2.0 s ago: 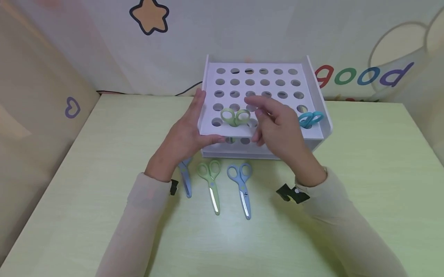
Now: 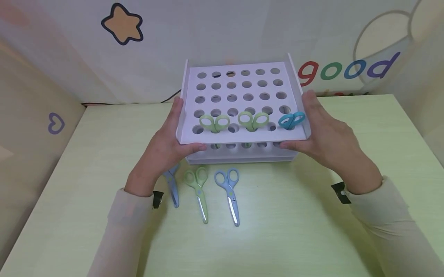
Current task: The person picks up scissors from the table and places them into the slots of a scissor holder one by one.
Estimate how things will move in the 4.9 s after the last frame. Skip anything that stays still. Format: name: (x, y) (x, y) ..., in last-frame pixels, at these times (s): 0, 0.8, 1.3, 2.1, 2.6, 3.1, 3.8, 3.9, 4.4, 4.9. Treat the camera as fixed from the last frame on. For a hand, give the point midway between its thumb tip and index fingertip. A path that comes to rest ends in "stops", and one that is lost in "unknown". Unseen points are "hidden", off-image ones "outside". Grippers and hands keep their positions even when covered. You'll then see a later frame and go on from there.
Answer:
light blue scissors: (172, 182) (172, 182) (172, 182) (172, 182) (172, 181) (174, 175) (165, 157) (164, 153) (158, 128) (177, 97)
left hand: (200, 123) (182, 127) (165, 146) (163, 161) (170, 166) (167, 164) (155, 144) (153, 140) (142, 115) (156, 79)

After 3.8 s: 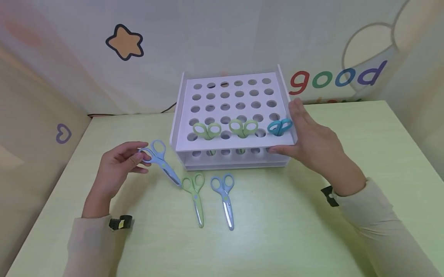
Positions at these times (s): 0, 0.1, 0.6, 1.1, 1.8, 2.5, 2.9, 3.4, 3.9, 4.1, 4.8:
light blue scissors: (161, 162) (160, 158) (152, 135) (167, 106) (227, 81) (274, 94) (275, 107) (275, 112) stops
left hand: (154, 150) (151, 146) (140, 123) (152, 91) (210, 62) (261, 81) (264, 97) (265, 104) (267, 109) stops

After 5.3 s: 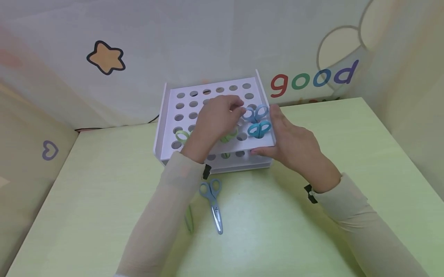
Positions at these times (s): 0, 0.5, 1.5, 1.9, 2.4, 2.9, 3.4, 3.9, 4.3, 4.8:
light green scissors: (189, 216) (189, 216) (189, 216) (175, 203) (177, 208) (183, 213) (174, 212) (159, 205) (145, 199) (133, 186)
left hand: (244, 109) (197, 113) (175, 181) (181, 186) (185, 193) (185, 201) (181, 196) (172, 185) (162, 175) (145, 163)

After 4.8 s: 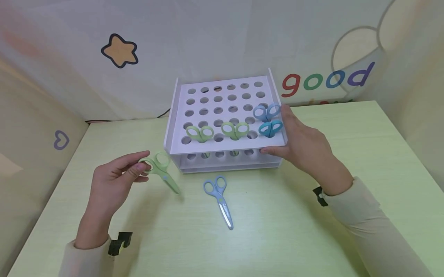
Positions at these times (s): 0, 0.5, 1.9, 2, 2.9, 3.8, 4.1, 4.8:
light green scissors: (164, 173) (155, 152) (188, 100) (196, 98) (221, 96) (234, 113) (234, 118) (233, 119)
left hand: (155, 158) (145, 140) (178, 88) (185, 85) (216, 85) (228, 104) (229, 114) (226, 110)

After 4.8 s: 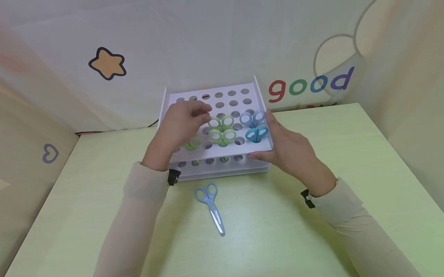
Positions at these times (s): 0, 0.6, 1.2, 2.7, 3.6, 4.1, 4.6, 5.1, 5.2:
light blue scissors: (212, 206) (212, 206) (212, 206) (211, 205) (201, 194) (177, 183) (157, 166) (151, 146) (152, 145)
left hand: (214, 116) (181, 144) (192, 174) (206, 190) (193, 177) (171, 167) (148, 154) (144, 135) (146, 133)

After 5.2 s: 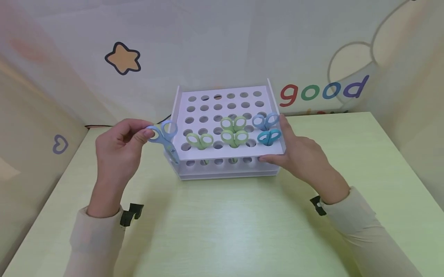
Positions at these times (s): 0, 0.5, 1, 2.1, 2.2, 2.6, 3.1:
light blue scissors: (166, 142) (156, 130) (168, 121) (197, 113) (199, 113) (200, 121) (201, 127)
left hand: (160, 130) (144, 115) (162, 106) (190, 96) (191, 97) (196, 110) (198, 121)

